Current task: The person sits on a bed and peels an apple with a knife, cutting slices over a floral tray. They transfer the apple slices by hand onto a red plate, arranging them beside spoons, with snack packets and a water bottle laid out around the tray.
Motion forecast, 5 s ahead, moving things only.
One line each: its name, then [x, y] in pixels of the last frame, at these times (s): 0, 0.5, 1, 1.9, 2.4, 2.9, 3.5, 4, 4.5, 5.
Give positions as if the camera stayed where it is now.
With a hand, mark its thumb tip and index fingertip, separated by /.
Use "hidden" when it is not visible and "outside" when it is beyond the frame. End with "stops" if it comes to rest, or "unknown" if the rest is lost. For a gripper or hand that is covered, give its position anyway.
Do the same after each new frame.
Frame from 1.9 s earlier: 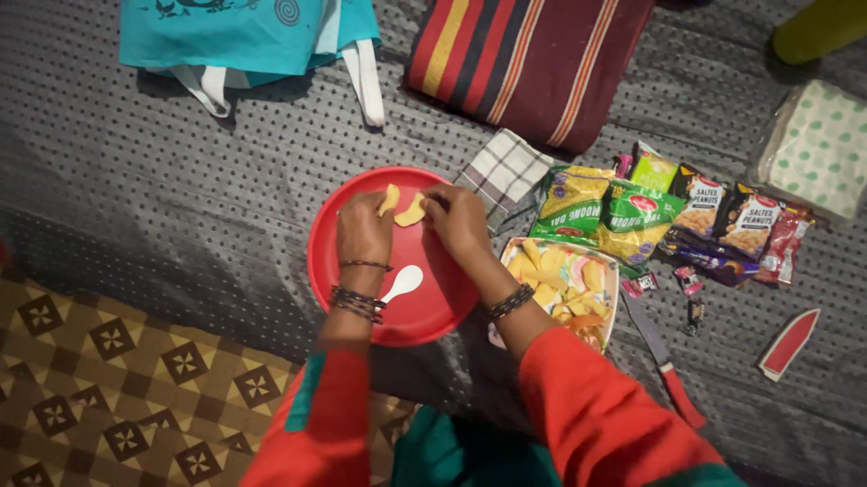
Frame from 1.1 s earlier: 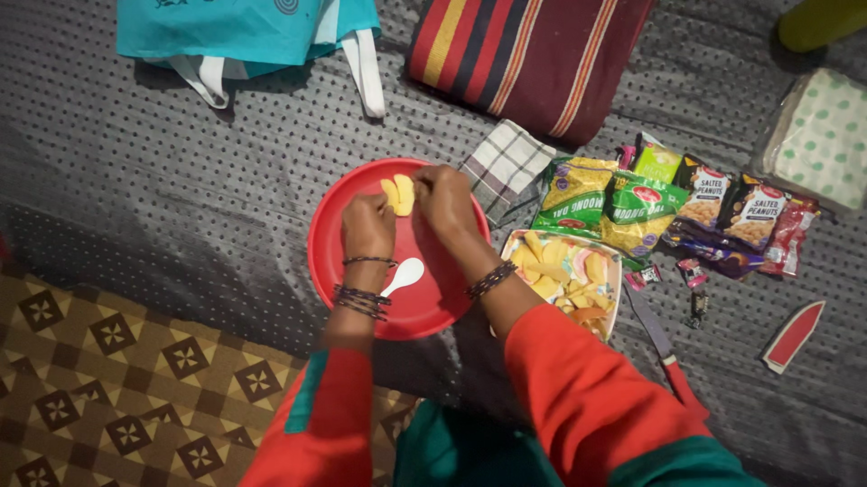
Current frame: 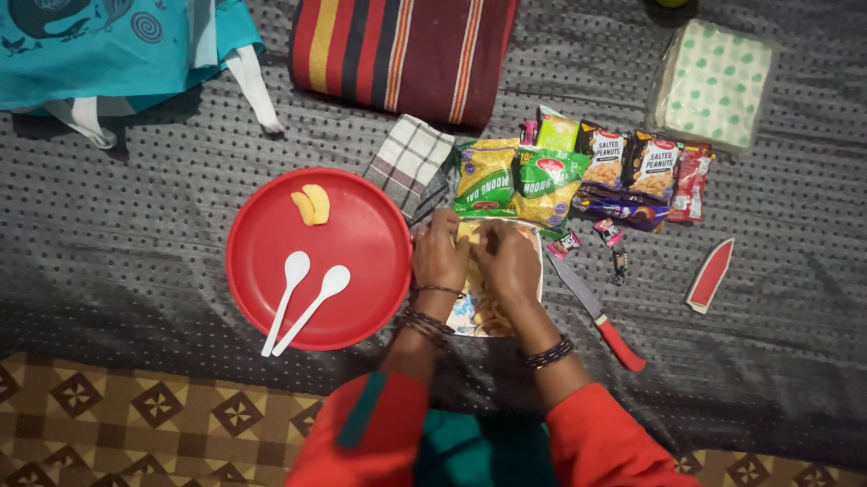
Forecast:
peeled apple slice: hidden [427, 214] [349, 201] [338, 200] stops
peeled apple slice: hidden [459, 230] [371, 214] [366, 217] [360, 235] [290, 211] stops
peeled apple slice: hidden hidden hidden hidden hidden hidden [459, 239] [467, 238] [473, 237] [391, 244]
white plastic spoon: [287, 295] [287, 295] [287, 295] [287, 295] [287, 295] [287, 295] [287, 295] [304, 295] [319, 304] [310, 323]
left hand: [464, 237]/[455, 217] [426, 217]/[419, 203] [342, 208]/[335, 199] [341, 224]/[344, 213] [353, 248]/[350, 232] [283, 219]/[284, 216] [289, 226]/[275, 232] [320, 306]/[290, 279] [342, 321]/[312, 301] [325, 278]/[322, 267]
right hand: [472, 244]/[484, 232] [473, 215]/[463, 215] [352, 210]/[361, 207] [369, 216]/[364, 208] [367, 236]/[369, 233] [296, 220]/[292, 214] [305, 225]/[304, 220] [456, 237]/[470, 234] [467, 254]/[487, 241] [402, 249]/[402, 238]

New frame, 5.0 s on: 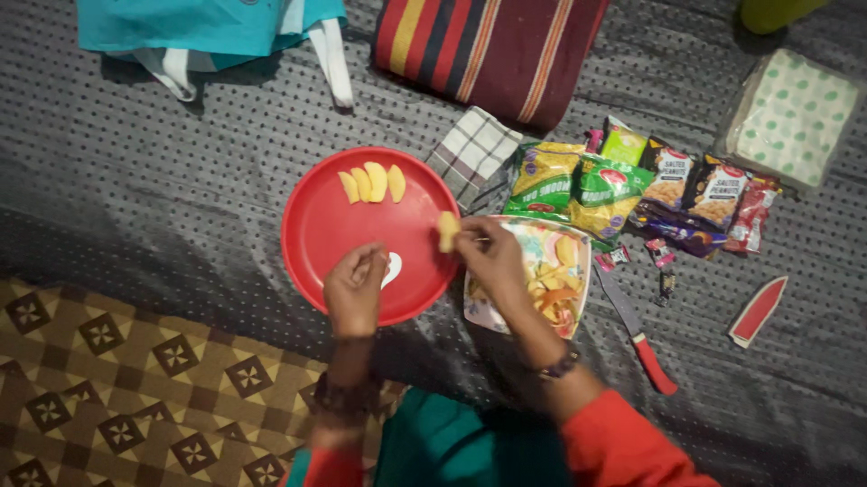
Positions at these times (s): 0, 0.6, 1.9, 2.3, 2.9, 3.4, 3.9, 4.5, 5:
peeled apple slice: [447, 231] [334, 192] stops
peeled apple slice: hidden hidden hidden hidden hidden [499, 241] [437, 205] [412, 186] [413, 186]
peeled apple slice: hidden hidden hidden hidden [500, 245] [485, 242] [395, 214] [360, 222] [354, 216]
left hand: [382, 255]/[378, 244] [328, 209]/[325, 200] [491, 253]/[479, 240] [499, 266]/[493, 252] [492, 241]/[487, 231] [497, 242]/[490, 233] [392, 218]/[387, 213] [358, 222]/[351, 218] [348, 218]/[340, 214]
right hand: [458, 238]/[459, 227] [341, 202]/[345, 199] [500, 254]/[505, 237] [500, 255]/[510, 244] [495, 259]/[507, 242] [489, 258]/[506, 237] [439, 216]/[452, 205] [415, 195]/[423, 191] [420, 201]/[422, 191]

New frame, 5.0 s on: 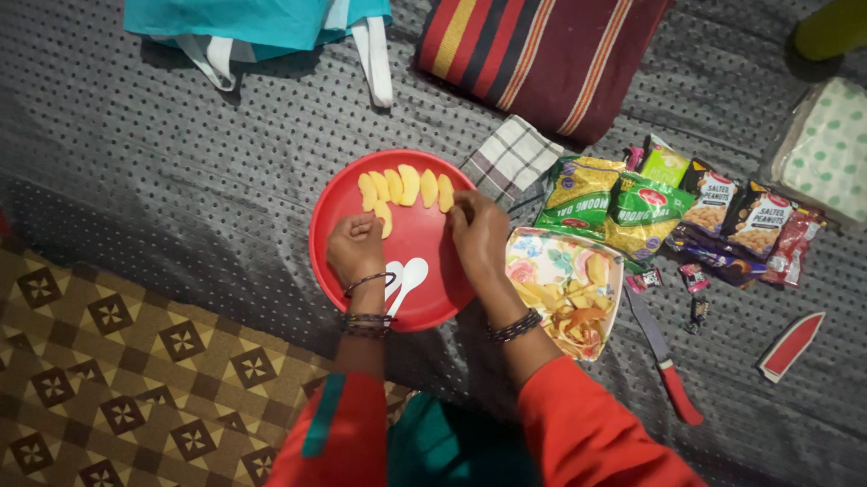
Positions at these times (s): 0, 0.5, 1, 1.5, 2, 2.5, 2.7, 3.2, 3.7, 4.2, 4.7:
peeled apple slice: hidden hidden hidden hidden [543, 288] [543, 287] [541, 282] [518, 264] [444, 239] [418, 226] [402, 216]
left hand: [379, 220]/[370, 216] [419, 222]/[416, 224] [550, 249]/[543, 245] [538, 268]/[546, 265] [528, 295]/[531, 286] [549, 301]/[544, 273] [540, 298]/[536, 275] [526, 280]/[525, 262] [456, 248]/[444, 228] [409, 233]/[402, 226] [389, 226]/[376, 224]
right hand: [456, 209]/[458, 198] [475, 225]/[480, 216] [577, 256]/[579, 247] [618, 300]/[622, 292] [563, 304]/[566, 291] [558, 297]/[565, 287] [548, 293]/[559, 282] [535, 273]/[530, 270] [499, 258]/[498, 249] [420, 232]/[428, 229] [400, 226]/[416, 227]

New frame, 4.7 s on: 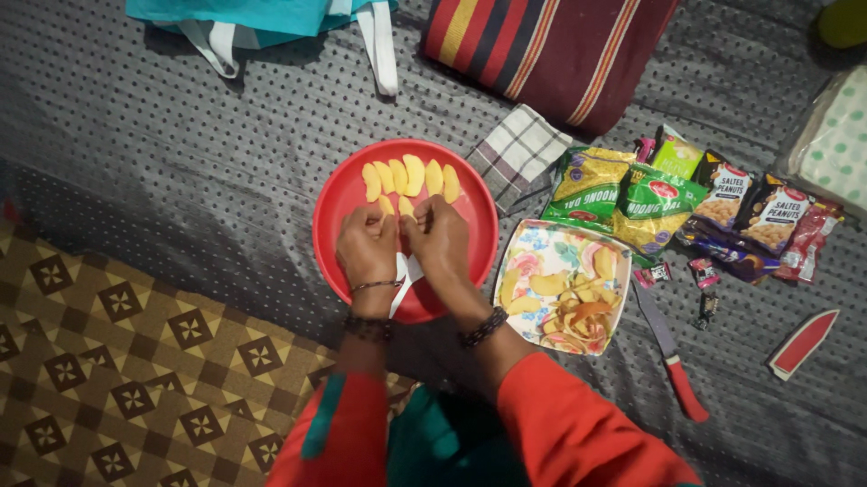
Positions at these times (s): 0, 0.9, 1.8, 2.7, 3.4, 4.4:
peeled apple slice: [508, 287] [508, 287] hidden [421, 212] stops
peeled apple slice: [547, 284] [547, 284] hidden [449, 223] [436, 215] [436, 215]
left hand: [392, 216]/[380, 214] [391, 218]/[379, 212] [519, 286]/[515, 277] [435, 220]/[416, 203] [420, 213]/[413, 202] [525, 322]/[539, 299]
right hand: [404, 216]/[420, 218] [418, 221]/[424, 218] [570, 295]/[571, 277] [457, 224]/[467, 216] [452, 219]/[455, 207] [593, 288]/[592, 283]

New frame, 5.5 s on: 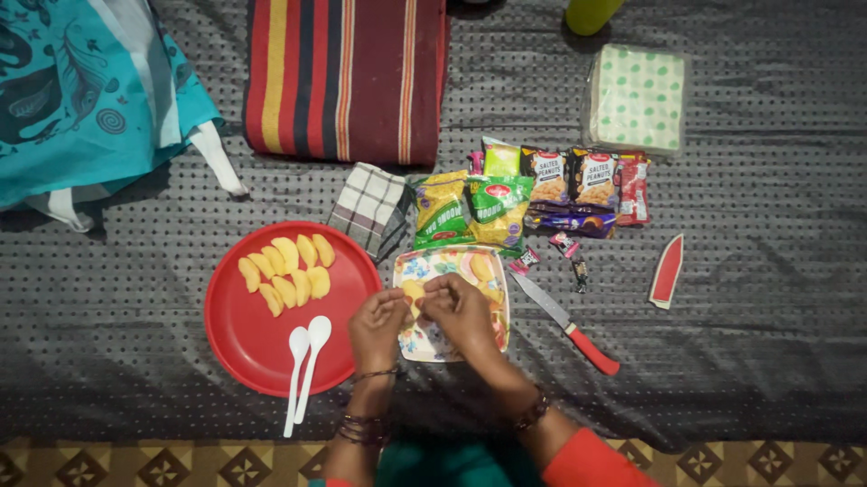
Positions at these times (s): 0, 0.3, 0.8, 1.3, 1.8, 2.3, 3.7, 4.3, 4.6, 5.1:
peeled apple slice: [413, 291] [377, 285] [343, 278] stops
left hand: [403, 302]/[401, 292] [370, 307]/[366, 293] [333, 331]/[318, 318] [286, 326]/[293, 338] [357, 300]/[356, 294] [461, 304]/[461, 297] [248, 317]/[241, 307] [234, 315]/[229, 306] [258, 304]/[247, 302] [274, 299]/[256, 300]
right hand: [424, 303]/[427, 291] [379, 296]/[383, 284] [334, 284]/[344, 273] [334, 317]/[338, 311] [381, 323]/[388, 315] [469, 278]/[487, 275] [255, 328]/[250, 312] [267, 337]/[264, 324] [320, 352]/[314, 348] [521, 326]/[525, 315]

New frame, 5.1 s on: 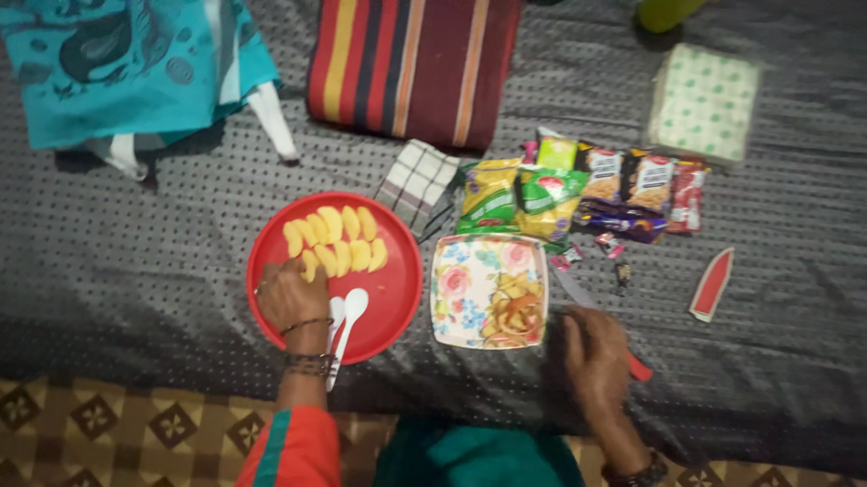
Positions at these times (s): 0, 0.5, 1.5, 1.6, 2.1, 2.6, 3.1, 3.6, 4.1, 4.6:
peeled apple slice: [310, 265] [311, 262] [290, 261] [323, 258] [613, 290] [776, 364] outside [683, 352] [410, 328] [322, 293]
red-handled knife: [585, 302] [608, 330] [623, 324] [629, 310] [743, 307] outside outside [680, 370] [445, 332] [340, 282]
left hand: [318, 266]/[300, 266] [320, 262]/[302, 269] [318, 264]/[294, 260] [334, 267]/[317, 239] [708, 348]/[713, 265] outside unknown
right hand: [568, 320]/[572, 310] [613, 346]/[624, 331] [635, 341]/[635, 322] [656, 324]/[627, 315] [784, 370]/[750, 333] outside outside outside [429, 374]/[460, 358] [315, 306]/[324, 297]

